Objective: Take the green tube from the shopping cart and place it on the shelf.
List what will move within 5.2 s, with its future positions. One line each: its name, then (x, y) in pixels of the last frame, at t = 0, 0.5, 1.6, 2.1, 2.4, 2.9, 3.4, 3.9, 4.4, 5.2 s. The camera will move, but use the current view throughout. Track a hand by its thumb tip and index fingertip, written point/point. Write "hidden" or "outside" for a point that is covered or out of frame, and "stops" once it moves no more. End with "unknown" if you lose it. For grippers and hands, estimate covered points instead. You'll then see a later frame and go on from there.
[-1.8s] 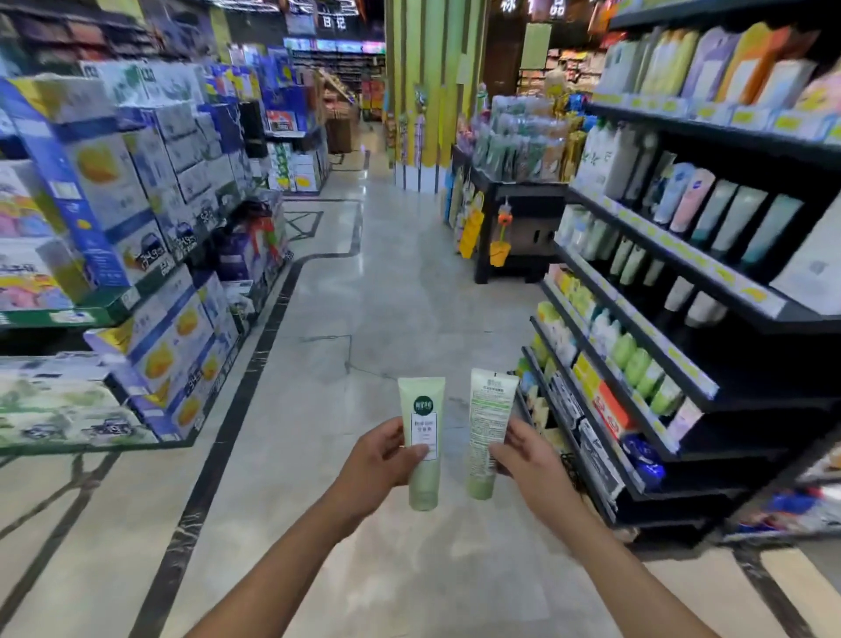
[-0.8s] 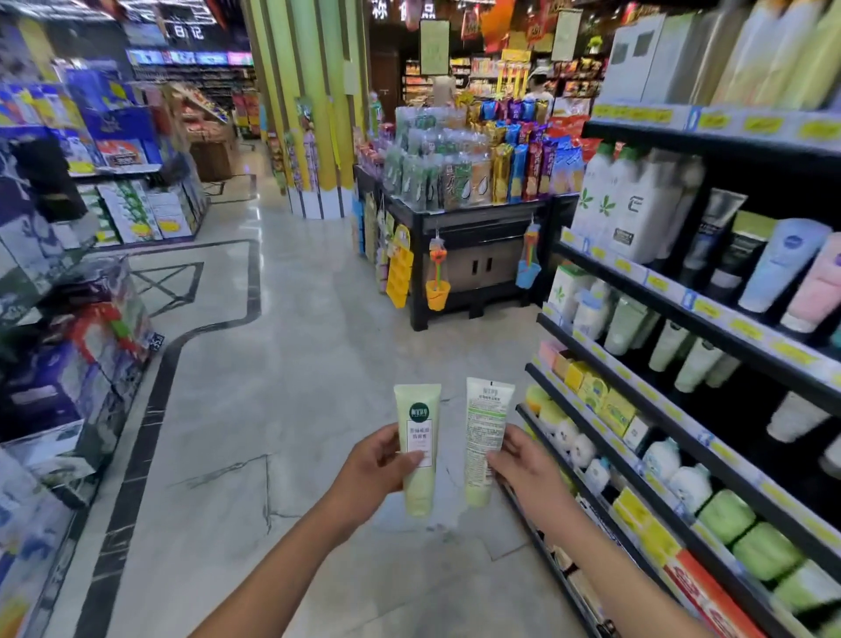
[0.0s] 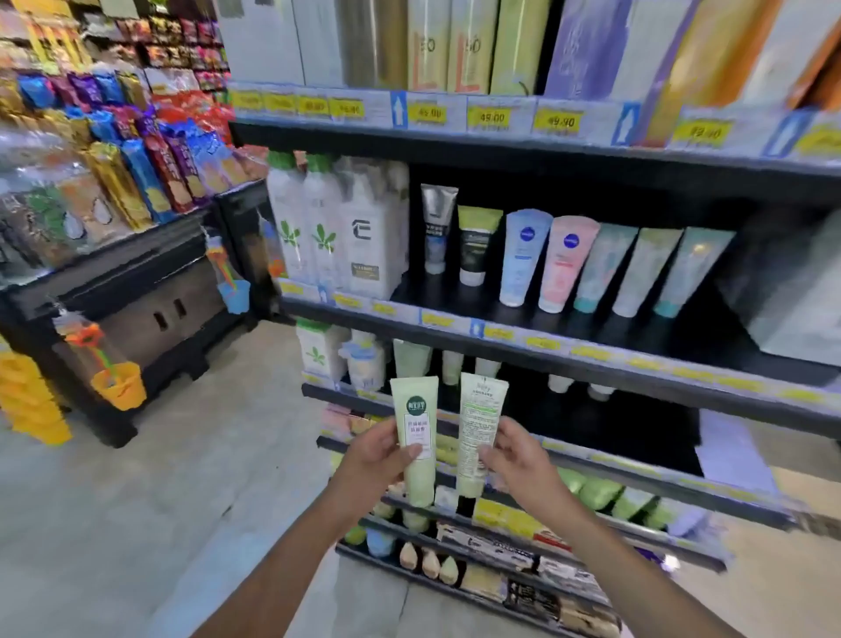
light green tube: (478, 434) (490, 426) (518, 391) (516, 385) stops
light green tube: (417, 438) (407, 413) (432, 429) (429, 431) (429, 428) (432, 416) (440, 398) (440, 373) stops
left hand: (415, 448)/(421, 426) (414, 426)/(423, 408) (433, 440)/(437, 419) (429, 443)/(435, 422) (429, 441)/(433, 419) (432, 431)/(439, 410) (441, 415)/(445, 394) (382, 444)/(391, 395) (381, 447)/(391, 397) (485, 466)/(491, 411)
right hand: (481, 445)/(474, 422) (464, 432)/(484, 420) (508, 417)/(519, 400) (506, 410)/(520, 387) (509, 396)/(522, 382) (512, 407)/(524, 393) (435, 425)/(435, 404) (437, 392)/(442, 379) (437, 389)/(444, 379) (546, 472)/(575, 427)

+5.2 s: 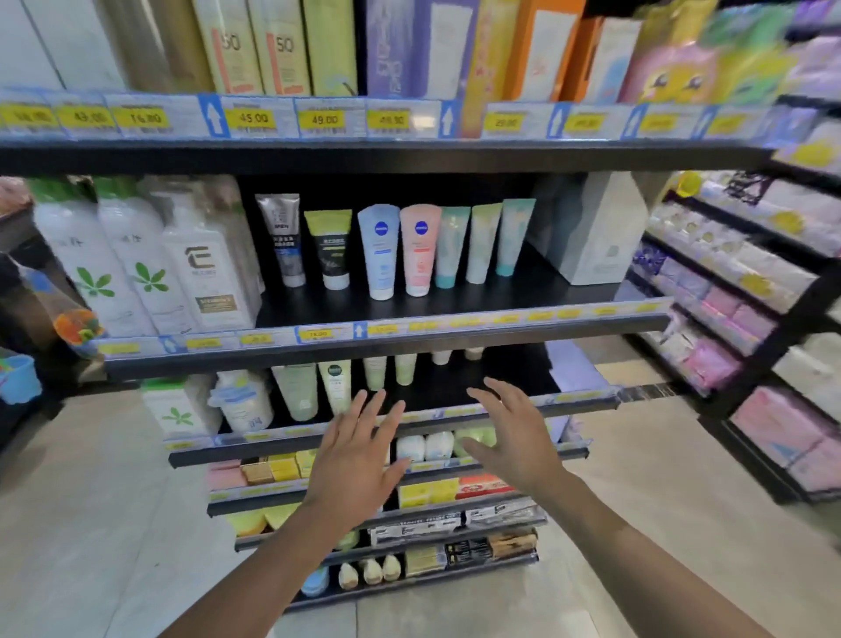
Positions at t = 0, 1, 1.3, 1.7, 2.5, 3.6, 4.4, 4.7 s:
left hand: (407, 455)/(397, 403) outside outside outside outside outside outside outside
right hand: (459, 438)/(470, 390) outside outside outside outside outside outside outside

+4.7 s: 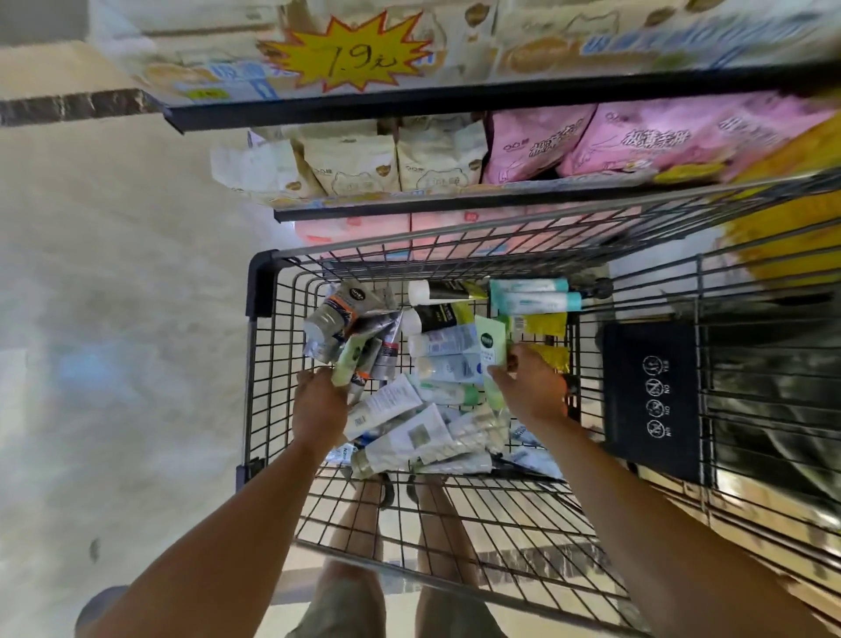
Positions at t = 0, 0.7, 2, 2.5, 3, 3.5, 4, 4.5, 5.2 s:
light green tube: (493, 358) (378, 333) outside outside outside outside outside outside outside
light green tube: (348, 360) (263, 362) outside outside outside outside outside outside outside
left hand: (336, 386)/(338, 388) (250, 401)/(251, 375) outside outside outside unknown
right hand: (494, 367)/(502, 357) (370, 356)/(369, 325) outside outside outside outside outside outside outside

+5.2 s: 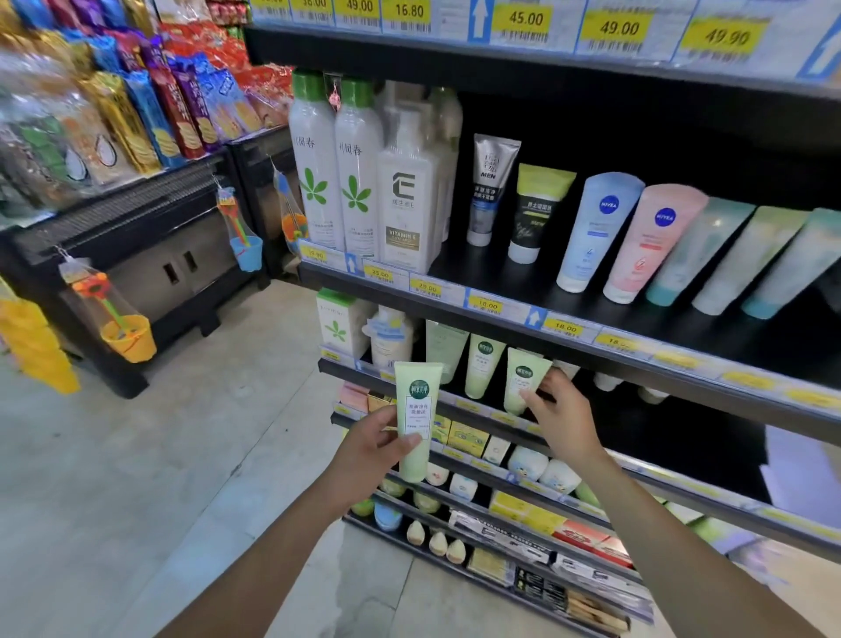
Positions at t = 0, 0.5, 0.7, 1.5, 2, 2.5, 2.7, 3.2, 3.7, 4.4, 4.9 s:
light green tube: (417, 420) (421, 417) (427, 417) (536, 444) (559, 425) (572, 403) (571, 397) stops
left hand: (415, 435)/(421, 412) (420, 433)/(424, 411) (425, 434)/(429, 411) (531, 463)/(539, 437) (527, 439)/(528, 409) (480, 450)/(485, 399) (474, 450)/(482, 402) (472, 448)/(483, 399) (473, 450)/(484, 400) (505, 498)/(525, 438) outside
right hand: (525, 394)/(525, 374) (528, 387)/(531, 376) (527, 389)/(531, 376) (534, 475)/(535, 456) (549, 451)/(552, 432) (568, 411)/(572, 402) (566, 398)/(582, 393) (556, 409)/(564, 396) (557, 413)/(565, 397) (629, 508)/(643, 482) outside

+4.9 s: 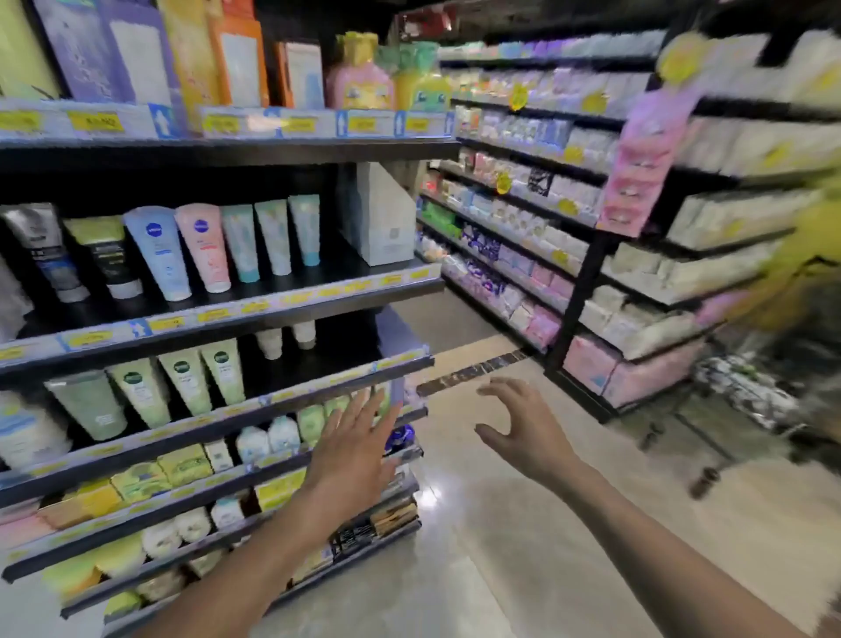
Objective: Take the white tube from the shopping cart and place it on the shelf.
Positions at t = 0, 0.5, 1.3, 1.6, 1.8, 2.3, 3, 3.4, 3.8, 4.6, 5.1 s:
left hand: (399, 452)/(396, 402) (721, 524)/(720, 467) outside outside outside outside outside/(837, 317) (791, 349)/(771, 341) (776, 388)/(752, 384) (761, 379)/(745, 377) (760, 369)/(743, 371)
right hand: (479, 429)/(480, 394) (840, 506)/(838, 471) outside outside outside outside outside (832, 337)/(820, 340) (800, 364)/(783, 362) (789, 388)/(767, 384) (789, 389)/(771, 388)

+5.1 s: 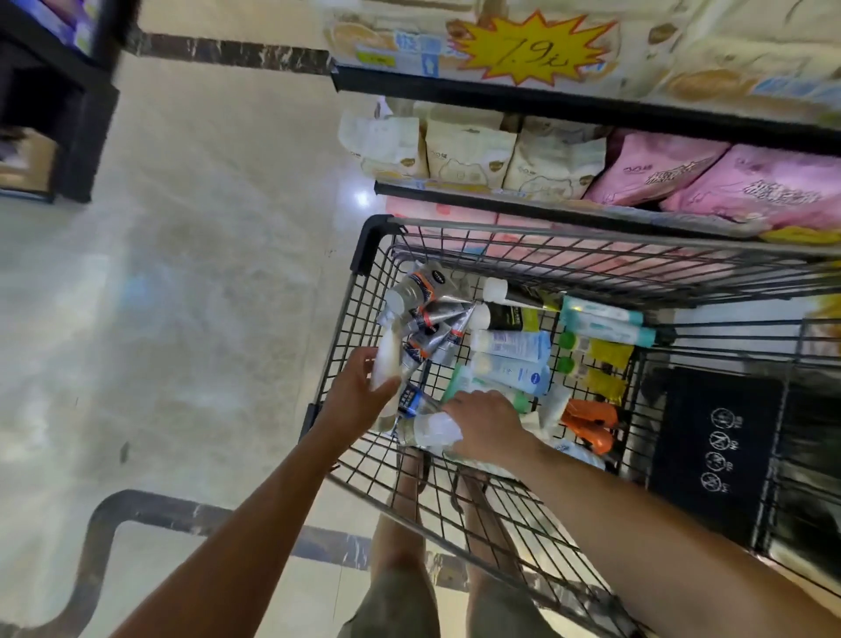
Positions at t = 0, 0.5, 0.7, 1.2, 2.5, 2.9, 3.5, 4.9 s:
white tube with gold cap: (386, 368) (363, 350) (286, 351) outside outside outside outside outside
white tube with gold cap: (436, 430) (480, 378) (448, 350) outside outside outside outside outside
left hand: (399, 378)/(380, 353) (369, 351)/(370, 327) (322, 349)/(312, 317) outside outside outside outside outside
right hand: (460, 445)/(454, 416) (480, 424)/(485, 351) (461, 399)/(444, 314) outside outside outside outside outside

